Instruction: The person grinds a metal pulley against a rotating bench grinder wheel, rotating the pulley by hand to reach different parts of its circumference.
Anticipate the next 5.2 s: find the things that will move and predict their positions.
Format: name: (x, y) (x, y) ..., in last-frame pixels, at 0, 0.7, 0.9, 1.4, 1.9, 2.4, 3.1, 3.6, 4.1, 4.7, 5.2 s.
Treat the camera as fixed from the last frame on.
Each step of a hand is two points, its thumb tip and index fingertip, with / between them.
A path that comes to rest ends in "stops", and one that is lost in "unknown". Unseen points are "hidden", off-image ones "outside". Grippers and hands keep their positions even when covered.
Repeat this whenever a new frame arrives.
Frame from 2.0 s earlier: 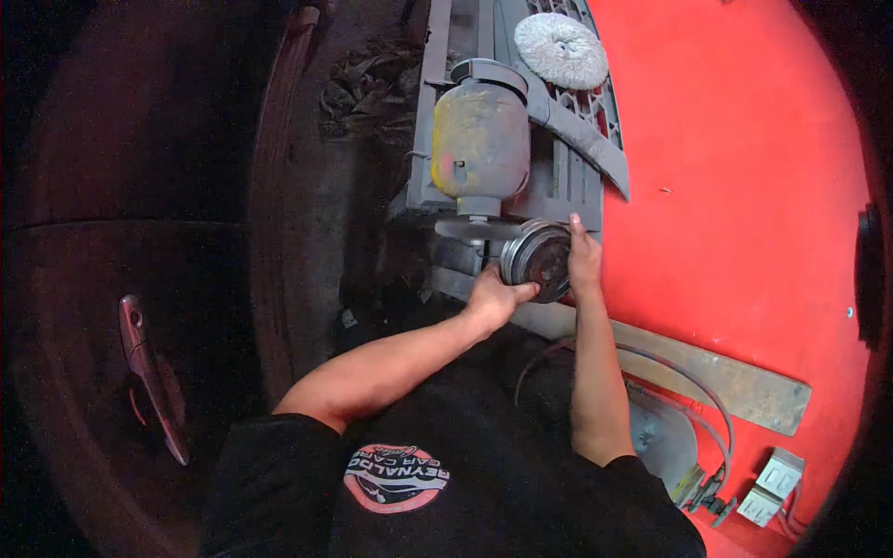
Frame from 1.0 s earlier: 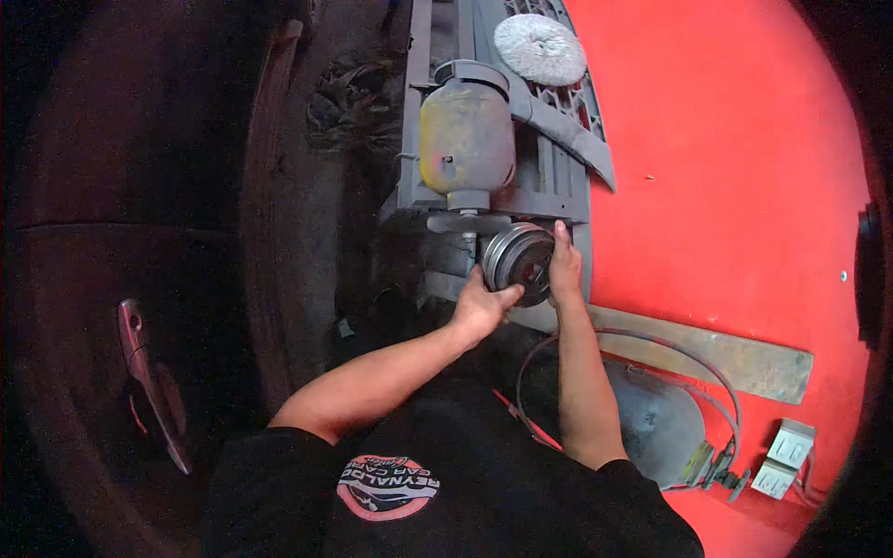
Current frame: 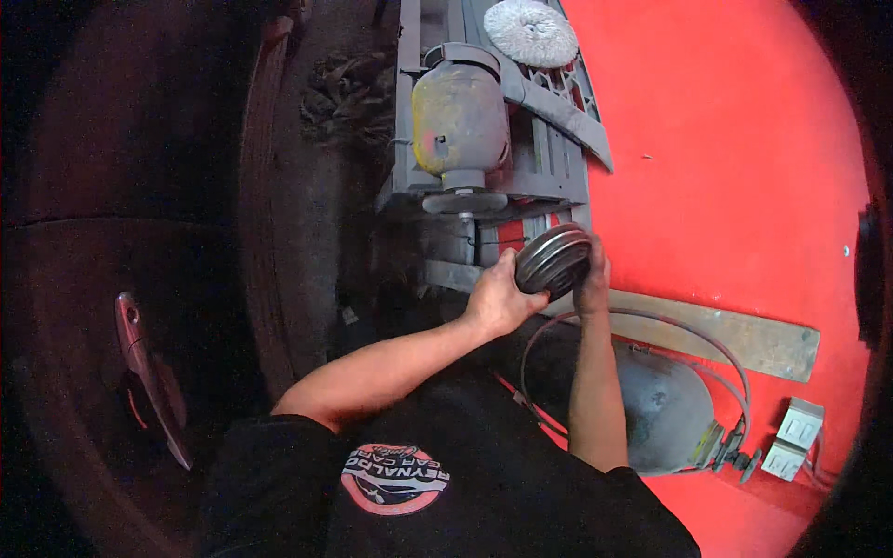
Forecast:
grooved metal pulley: (554, 261) (514, 243) (524, 238) (568, 283) (557, 319) (553, 286) (531, 227) (529, 217) (529, 211) (526, 218) (544, 241)
left hand: (545, 296)/(519, 263) (513, 265)/(490, 250) (523, 262)/(496, 244) (534, 313)/(535, 266) (519, 347)/(525, 299) (528, 317)/(532, 284) (542, 240)/(536, 236) (536, 231)/(540, 228) (526, 220)/(548, 231) (516, 220)/(548, 239) (539, 246)/(545, 256)
right hand: (600, 240)/(578, 228) (547, 203)/(537, 222) (562, 204)/(545, 216) (622, 286)/(623, 261) (630, 323)/(616, 296) (614, 289)/(586, 267) (562, 201)/(562, 216) (549, 184)/(555, 200) (544, 166)/(549, 187) (540, 172)/(546, 189) (575, 207)/(571, 222)

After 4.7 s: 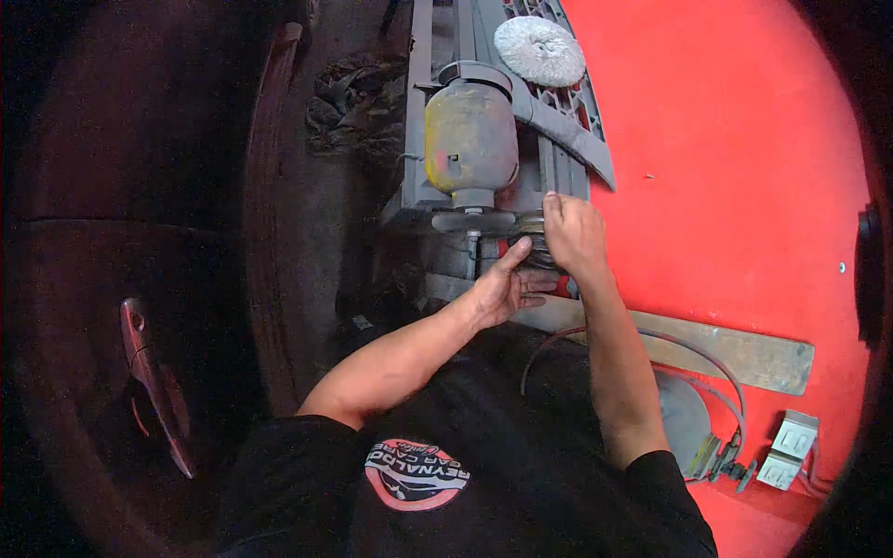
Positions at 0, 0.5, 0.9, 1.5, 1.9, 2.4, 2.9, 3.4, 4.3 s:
grooved metal pulley: (533, 237) (550, 259) (564, 261) (546, 247) (543, 249) (546, 258) (559, 257) (549, 246) (557, 264)
left hand: (524, 238)/(553, 257) (545, 264)/(549, 274) (549, 258)/(561, 266) (523, 244)/(552, 252) (515, 246)/(547, 258) (520, 256)/(545, 265) (540, 254)/(546, 264) (528, 254)/(542, 257) (541, 267)/(549, 264)
right hand: (549, 192)/(553, 209) (581, 227)/(575, 241) (609, 246)/(581, 245) (589, 223)/(568, 236) (581, 226)/(563, 244) (591, 239)/(570, 253) (607, 239)/(579, 237) (586, 222)/(567, 233) (589, 237)/(580, 248)

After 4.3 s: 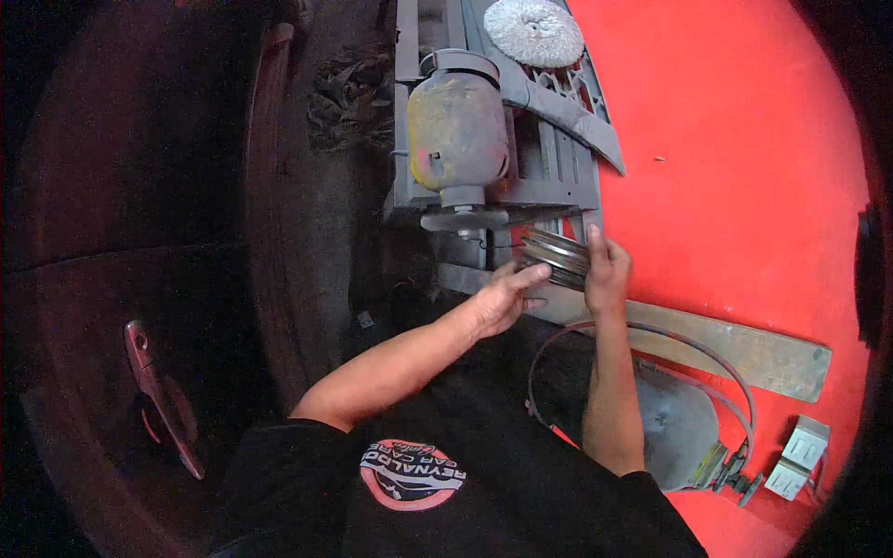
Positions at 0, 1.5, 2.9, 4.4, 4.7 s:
grooved metal pulley: (557, 258) (530, 238) (532, 235) (540, 233) (541, 228)
left hand: (538, 263)/(549, 257) (510, 248)/(527, 249) (517, 244)/(537, 247) (525, 245)/(536, 246) (526, 243)/(543, 247)
right hand: (590, 229)/(582, 240) (564, 213)/(557, 231) (563, 207)/(560, 220) (578, 205)/(564, 217) (570, 197)/(565, 212)

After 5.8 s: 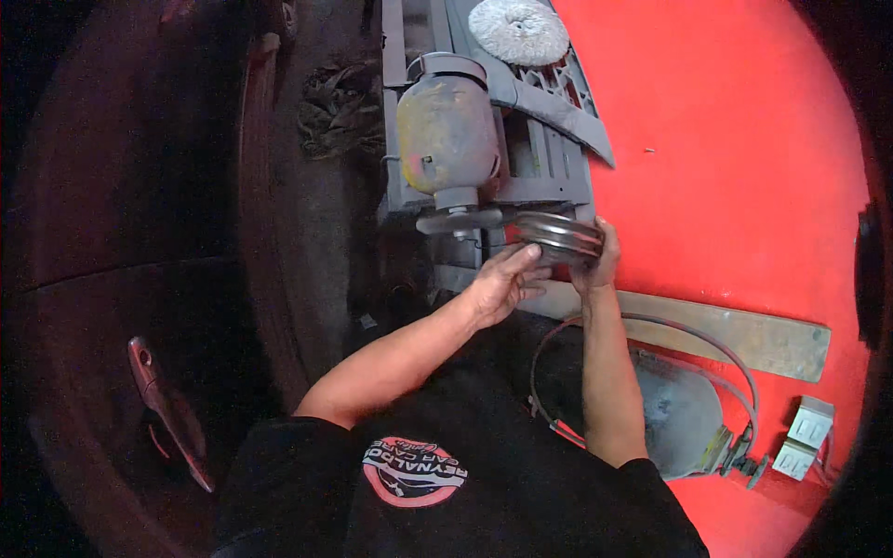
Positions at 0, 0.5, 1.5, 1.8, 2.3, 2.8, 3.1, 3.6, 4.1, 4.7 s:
grooved metal pulley: (560, 239) (538, 230) (531, 225) (570, 259) (559, 241) (535, 228) (531, 231) (540, 246) (562, 241) (542, 232)
left hand: (533, 249)/(542, 246) (527, 243)/(540, 242) (521, 239)/(544, 242) (538, 262)/(564, 263) (527, 245)/(551, 259) (513, 238)/(540, 242) (507, 239)/(541, 247) (520, 253)/(540, 258) (529, 241)/(551, 250) (525, 244)/(547, 253)
right hand: (604, 218)/(581, 219) (576, 201)/(561, 210) (558, 191)/(555, 205) (631, 232)/(597, 238) (604, 216)/(585, 225) (570, 194)/(566, 212) (565, 198)/(564, 216) (580, 222)/(570, 237) (606, 222)/(583, 220) (573, 205)/(568, 212)

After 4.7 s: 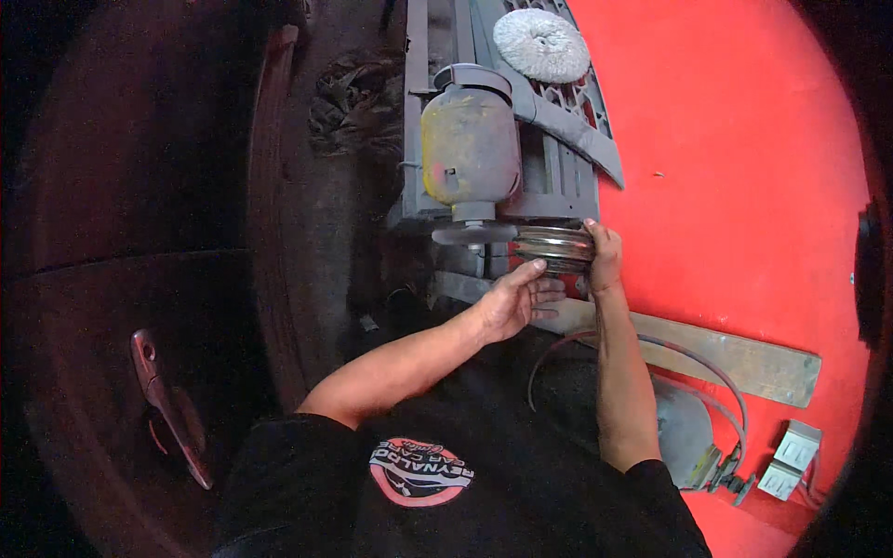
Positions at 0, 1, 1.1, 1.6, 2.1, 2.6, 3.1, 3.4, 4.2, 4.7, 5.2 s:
grooved metal pulley: (554, 248) (576, 266) (575, 265) (556, 248) (552, 243) (550, 246) (579, 283) (566, 274) (536, 262) (555, 296) (583, 327)
left hand: (538, 260)/(558, 269) (550, 273)/(567, 275) (546, 267)/(562, 271) (533, 256)/(556, 259) (536, 258)/(562, 262) (532, 254)/(557, 260) (547, 299)/(534, 278) (561, 300)/(540, 280) (541, 276)/(521, 273) (546, 339)/(521, 305) (575, 372)/(596, 313)
right hand: (586, 225)/(580, 231) (627, 248)/(607, 255) (618, 243)/(601, 249) (595, 221)/(580, 232) (583, 211)/(577, 232) (579, 216)/(573, 233) (619, 263)/(591, 255) (609, 255)/(571, 251) (573, 231)/(551, 240) (619, 286)/(574, 260) (622, 337)/(593, 289)

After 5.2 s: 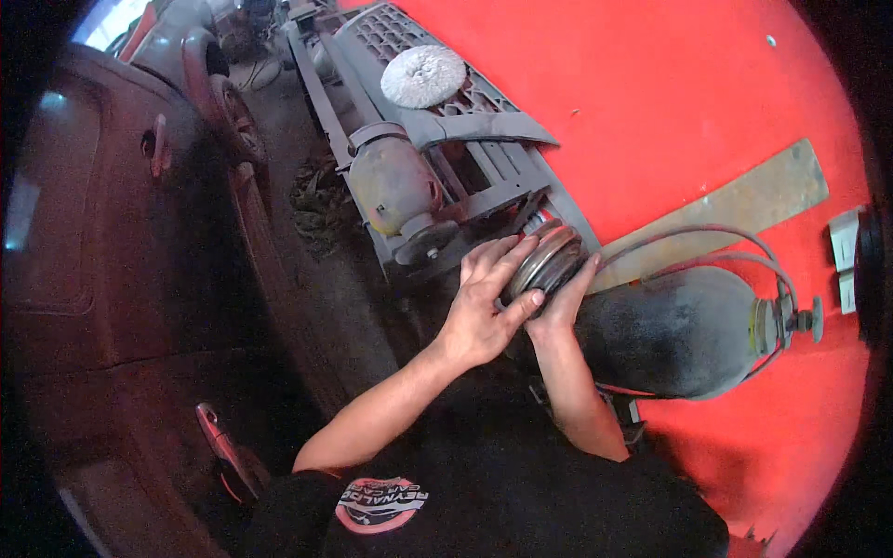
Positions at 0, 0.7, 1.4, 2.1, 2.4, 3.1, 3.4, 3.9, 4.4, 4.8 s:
grooved metal pulley: (544, 265) (548, 278) (560, 279) (553, 285) (538, 278) (495, 224) (491, 226) (487, 227) (492, 221) (544, 226)
left hand: (540, 300)/(527, 241) (538, 338)/(523, 298) (524, 338)/(520, 313) (508, 324)/(532, 283) (505, 307)/(540, 273) (497, 241)/(511, 232) (490, 242)/(511, 231) (487, 242)/(511, 234) (495, 235)/(505, 228) (511, 260)/(499, 251)
right hand: (598, 257)/(552, 234) (563, 263)/(533, 239) (559, 258)/(519, 238) (623, 282)/(601, 223) (601, 236)/(567, 224) (494, 196)/(518, 204) (485, 196)/(515, 204) (486, 189)/(502, 202) (504, 173)/(513, 196) (583, 183)/(569, 207)

